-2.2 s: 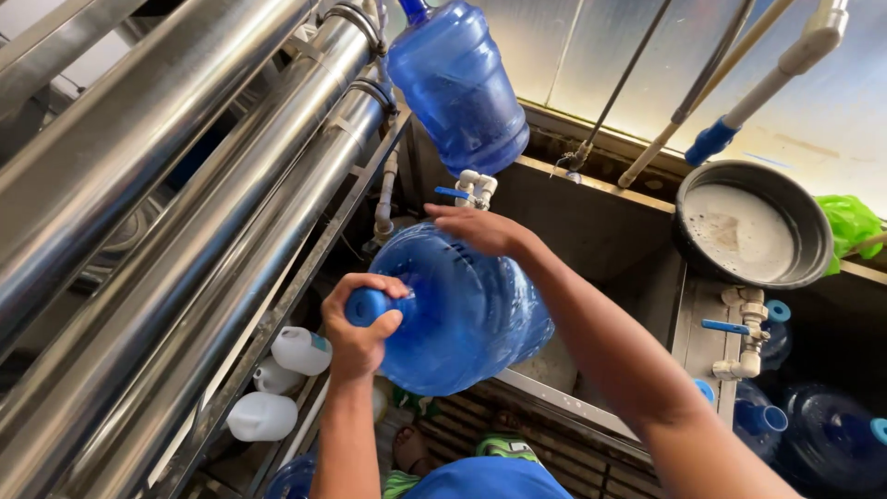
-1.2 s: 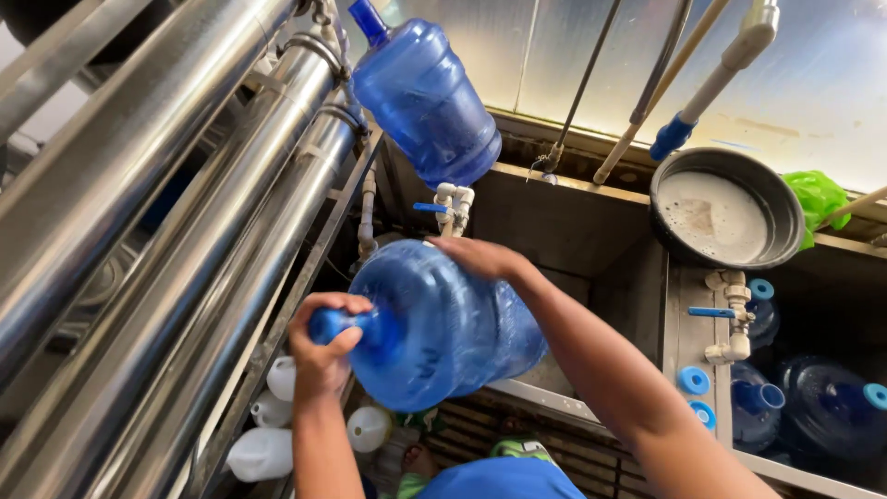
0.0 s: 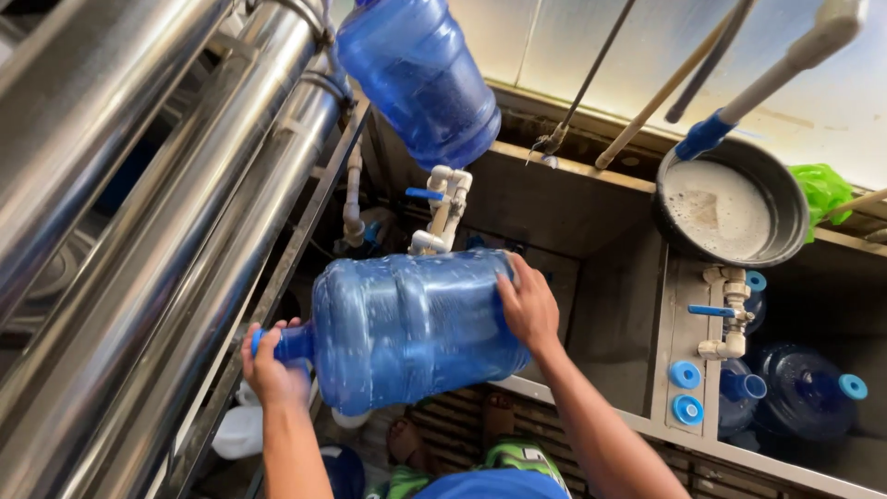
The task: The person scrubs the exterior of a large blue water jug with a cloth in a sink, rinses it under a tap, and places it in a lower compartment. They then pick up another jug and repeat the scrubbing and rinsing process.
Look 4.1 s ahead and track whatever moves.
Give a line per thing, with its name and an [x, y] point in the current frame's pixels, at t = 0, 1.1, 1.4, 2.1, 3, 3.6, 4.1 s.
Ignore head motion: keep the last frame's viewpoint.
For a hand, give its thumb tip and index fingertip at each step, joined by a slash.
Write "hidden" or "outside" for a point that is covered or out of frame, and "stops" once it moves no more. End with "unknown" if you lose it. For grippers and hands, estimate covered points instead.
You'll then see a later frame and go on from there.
small pinkish-brown scrubbing cloth: hidden [532, 293] [535, 317] [518, 275] [510, 260] [500, 277] hidden
left hand: [277, 328]/[256, 325] [283, 303]/[279, 307] [284, 300]/[282, 305] [284, 320]/[281, 327] [293, 306]/[294, 312] [278, 297]/[276, 303] [281, 292]/[279, 299]
right hand: [498, 278]/[509, 252] [509, 321]/[526, 284] [513, 348]/[529, 307] [505, 290]/[511, 261] [500, 260]/[503, 253] [502, 270]/[508, 254] [504, 337]/[494, 341]

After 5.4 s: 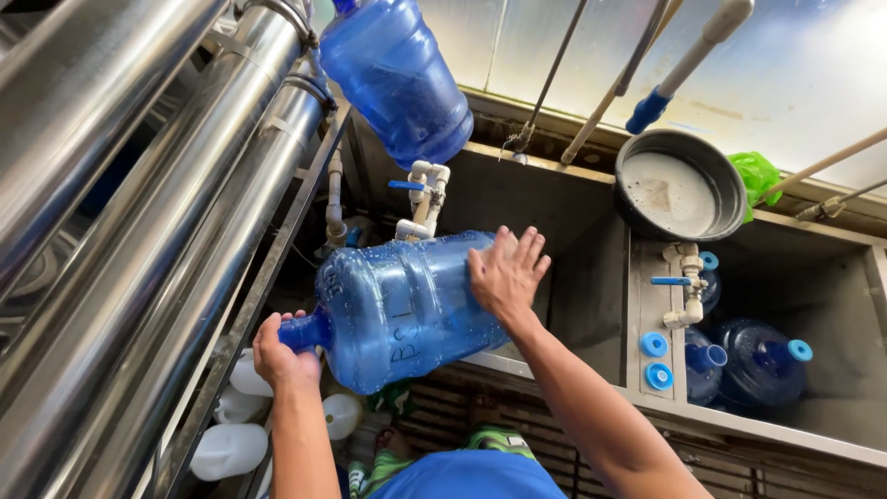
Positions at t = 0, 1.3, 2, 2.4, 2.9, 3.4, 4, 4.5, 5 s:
blue water jug with black lettering: [410, 308] [394, 316] [422, 314] [498, 315] [436, 312] [435, 314] [412, 317] [393, 323] [422, 340]
small pinkish-brown scrubbing cloth: [496, 249] hidden [430, 279] [442, 290] [458, 303] hidden hidden hidden hidden
left hand: [276, 312]/[273, 321] [315, 332]/[300, 327] [276, 313]/[274, 326] [435, 321]/[411, 309] [301, 327]/[284, 341] [315, 361]/[293, 327] [314, 348]/[300, 321] [263, 340]/[252, 311] [288, 310]/[275, 288]
right hand: [468, 254]/[503, 231] [322, 345]/[320, 294] [422, 304]/[431, 263] [415, 270]/[390, 254] [436, 329]/[453, 282] [477, 254]/[470, 241] [358, 286]/[356, 256] [526, 298]/[511, 313] [545, 309]/[521, 311]

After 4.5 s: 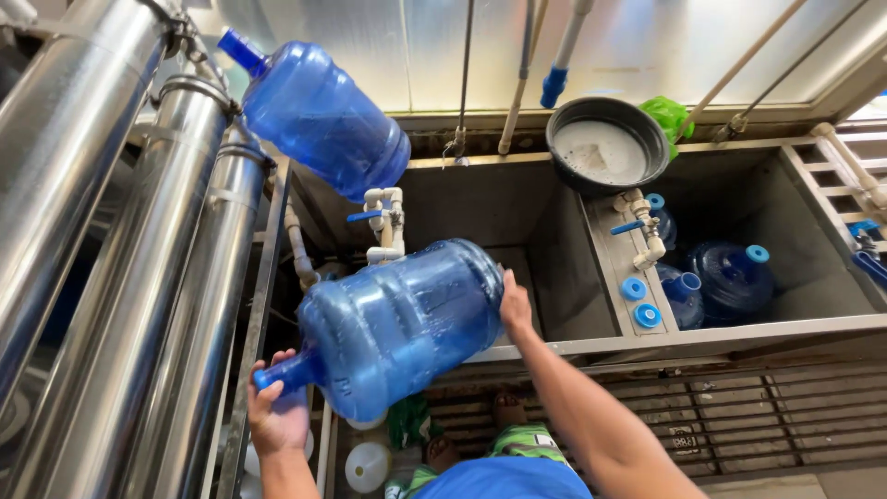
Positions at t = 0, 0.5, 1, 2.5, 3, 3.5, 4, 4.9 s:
blue water jug with black lettering: [395, 326] [401, 316] [584, 245] [756, 205] [744, 203] [731, 211] [727, 236] [727, 236]
small pinkish-brown scrubbing cloth: hidden hidden [665, 302] [780, 258] [815, 256] [842, 247] [823, 251] [805, 414]
left hand: [279, 387]/[260, 364] [296, 340]/[277, 324] [599, 194]/[584, 155] [805, 207]/[805, 192] [805, 186]/[802, 175] [776, 195]/[767, 166] [778, 256]/[765, 254] [813, 376]/[798, 372]
right hand: [507, 269]/[500, 288] [526, 271]/[507, 282] [664, 278]/[649, 282] [804, 246]/[786, 255] [819, 257]/[812, 253] [852, 248]/[839, 249] [830, 252]/[823, 255] [822, 421]/[831, 405]

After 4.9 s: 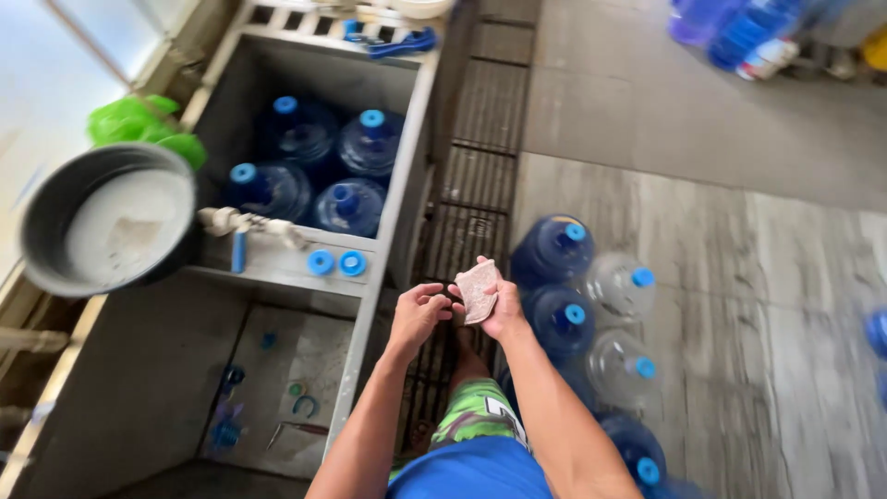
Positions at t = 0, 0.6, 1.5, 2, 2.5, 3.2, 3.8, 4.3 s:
blue water jug with yellowish label residue: [552, 254] [552, 254] [552, 254] [611, 261] [581, 242] [499, 263] [309, 380] [217, 435]
small pinkish-brown scrubbing cloth: [477, 291] [577, 350] [619, 243] [623, 231] [602, 197] [543, 261] [312, 486] [151, 443]
left hand: [450, 300]/[444, 288] [556, 300]/[554, 294] [577, 230]/[572, 222] [573, 228]/[569, 224] [571, 229]/[569, 215] [553, 276]/[539, 237] outside outside
right hand: [485, 292]/[478, 258] [584, 331]/[589, 329] [612, 233]/[612, 233] [622, 226]/[627, 216] [599, 201]/[594, 188] [538, 270]/[511, 260] [281, 492]/[267, 470] [139, 441]/[130, 435]

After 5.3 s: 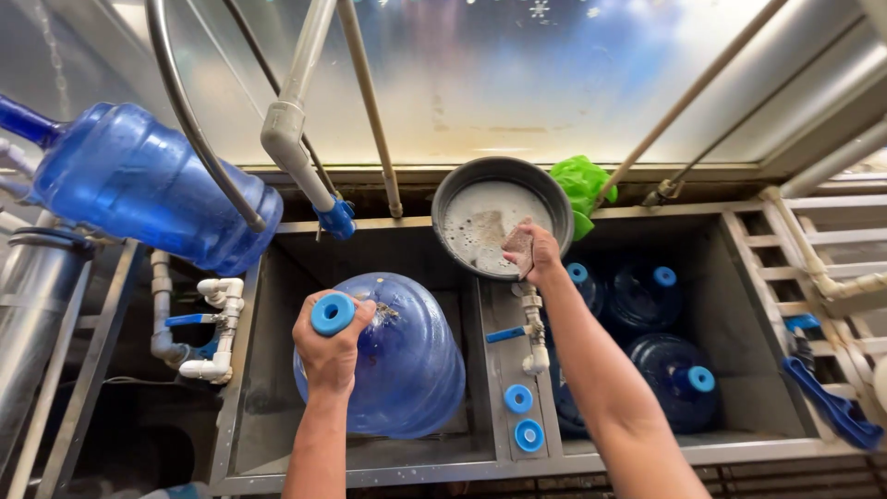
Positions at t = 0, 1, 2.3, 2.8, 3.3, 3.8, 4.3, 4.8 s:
blue water jug with yellowish label residue: [384, 355] [354, 357] outside outside outside outside outside outside
small pinkish-brown scrubbing cloth: [520, 248] [493, 239] hidden hidden hidden hidden hidden outside
left hand: [376, 301]/[354, 300] [342, 318]/[308, 311] outside outside outside outside outside outside
right hand: [518, 223]/[521, 228] [494, 240]/[494, 217] [318, 404]/[338, 374] [104, 454]/[75, 448] [268, 414]/[297, 372] [47, 455]/[49, 421] outside outside

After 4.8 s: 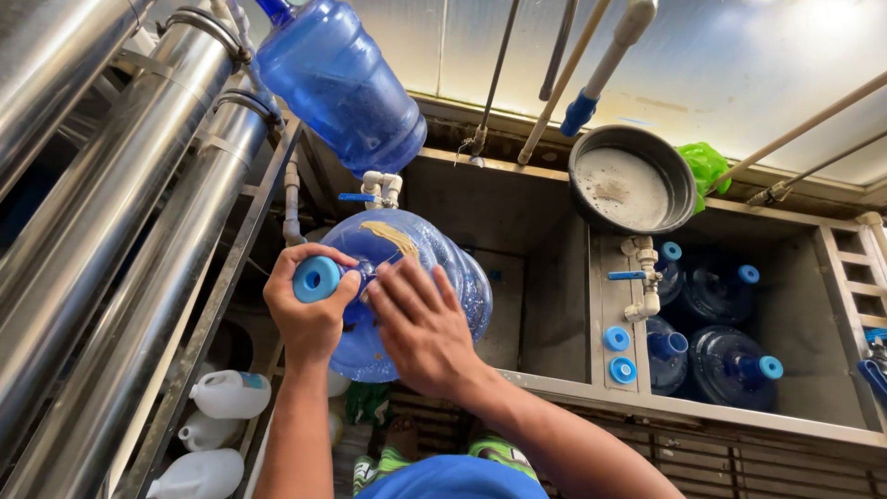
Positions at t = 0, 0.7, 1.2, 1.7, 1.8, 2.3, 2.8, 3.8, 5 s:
blue water jug with yellowish label residue: [398, 294] [380, 295] [393, 293] [406, 285] [406, 283] [426, 290] [425, 293] [416, 293] [379, 318]
small pinkish-brown scrubbing cloth: [377, 284] [412, 277] [433, 263] [478, 268] [475, 277] [498, 280] [500, 297] [492, 280] [387, 293]
left hand: [354, 271]/[335, 259] [372, 285]/[364, 274] [384, 279]/[376, 265] [419, 271]/[413, 255] [423, 266]/[417, 251] [466, 292]/[472, 269] [465, 298]/[472, 275] [452, 301]/[459, 279] [258, 313]/[250, 317]
right hand: [381, 324]/[368, 286] [420, 315]/[411, 274] [428, 242]/[416, 213] [455, 264]/[465, 240] [459, 274]/[465, 253] [487, 275]/[494, 255] [496, 277]/[501, 271] [496, 265]/[493, 243] [365, 322]/[382, 273]

